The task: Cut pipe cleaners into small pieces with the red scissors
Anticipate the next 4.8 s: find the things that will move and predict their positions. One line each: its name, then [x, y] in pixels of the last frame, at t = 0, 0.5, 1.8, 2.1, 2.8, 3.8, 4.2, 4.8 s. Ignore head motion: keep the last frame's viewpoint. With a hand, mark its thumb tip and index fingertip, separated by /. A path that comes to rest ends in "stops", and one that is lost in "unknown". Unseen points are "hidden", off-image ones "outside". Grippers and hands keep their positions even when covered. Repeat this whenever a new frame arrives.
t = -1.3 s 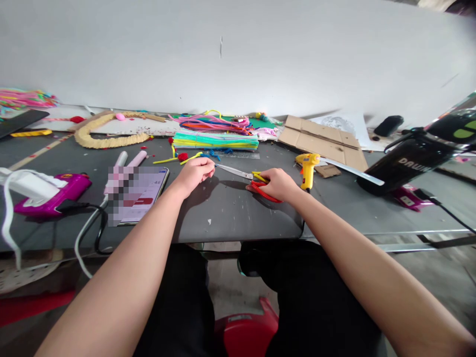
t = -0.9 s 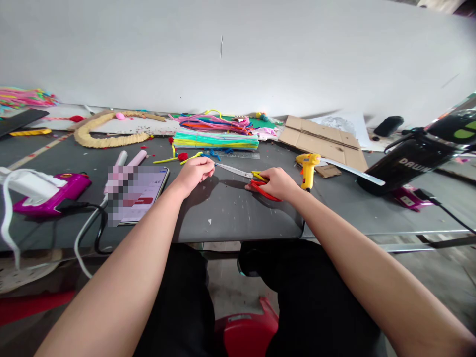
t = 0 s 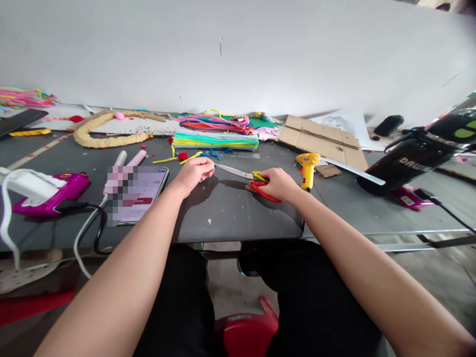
red and yellow scissors: [251, 177] [252, 177] [251, 175] [254, 174] [256, 176] [265, 169] [267, 168] [268, 156]
short blue pipe cleaner piece: hidden hidden hidden hidden hidden [228, 148] [230, 151] [234, 156]
left hand: [216, 166]/[211, 173] [215, 166]/[210, 173] [213, 164]/[208, 172] [210, 161]/[208, 169] [196, 168]/[196, 170] [227, 150]/[225, 148] [227, 150]/[225, 152] [239, 163]/[234, 155]
right hand: [250, 187]/[265, 189] [249, 187]/[264, 189] [252, 183]/[264, 187] [252, 183]/[267, 189] [255, 184]/[268, 189] [261, 176]/[272, 184] [260, 175]/[271, 184] [254, 164]/[260, 172]

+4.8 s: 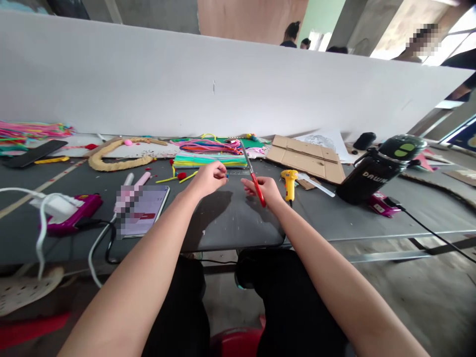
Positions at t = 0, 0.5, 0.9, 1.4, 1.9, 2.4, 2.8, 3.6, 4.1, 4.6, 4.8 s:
red and yellow scissors: [253, 175] [242, 173] [250, 170] [247, 176] [240, 189] stops
short blue pipe cleaner piece: [225, 176] [225, 188] [230, 186] [217, 178] [209, 177] stops
left hand: [229, 181]/[226, 175] [228, 191]/[225, 176] [232, 188]/[229, 187] [219, 177]/[216, 185] [207, 176]/[205, 188] stops
right hand: [241, 182]/[248, 188] [224, 190]/[238, 187] [230, 186]/[243, 184] [238, 186]/[250, 190] [237, 198]/[249, 200] [238, 198]/[250, 199] [238, 198]/[249, 200] [238, 199]/[248, 200] [236, 199]/[251, 201] stops

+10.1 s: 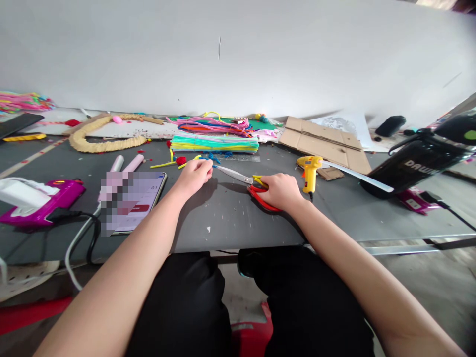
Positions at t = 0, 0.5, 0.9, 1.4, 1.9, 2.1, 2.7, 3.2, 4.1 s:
red and yellow scissors: [251, 180] [253, 179] [253, 179] [253, 181] [252, 180] [253, 180] [253, 179] [255, 173] [252, 161]
short blue pipe cleaner piece: [213, 165] [214, 164] [216, 164] [216, 164] [216, 164] [216, 164] [216, 164] [216, 166] [240, 174]
left hand: [214, 162]/[206, 174] [215, 161]/[208, 174] [216, 161]/[209, 173] [217, 161]/[211, 174] [216, 161]/[212, 174] [216, 161]/[212, 174] [216, 161]/[211, 175] [217, 162]/[209, 176] [241, 168]/[232, 184]
right hand: [252, 189]/[264, 191] [251, 187]/[266, 193] [252, 188]/[265, 192] [252, 189]/[265, 192] [253, 189]/[265, 192] [252, 189]/[265, 192] [252, 188]/[267, 193] [251, 182]/[264, 187] [244, 175]/[248, 180]

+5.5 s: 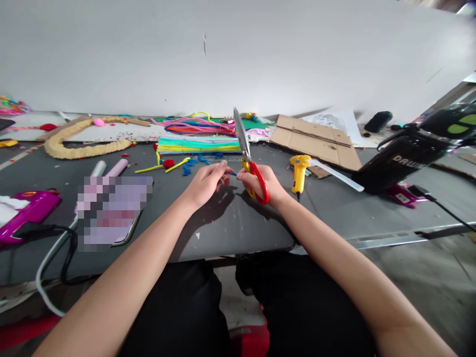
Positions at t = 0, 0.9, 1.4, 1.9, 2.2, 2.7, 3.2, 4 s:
red and yellow scissors: [248, 159] [250, 160] [247, 179] stops
short blue pipe cleaner piece: [233, 174] [226, 171] [204, 163] [205, 165] stops
left hand: [228, 164]/[232, 177] [228, 169]/[224, 177] [202, 164]/[200, 171] [206, 167]/[202, 175] stops
right hand: [238, 175]/[241, 181] [241, 173]/[247, 181] [248, 190]/[260, 191] stops

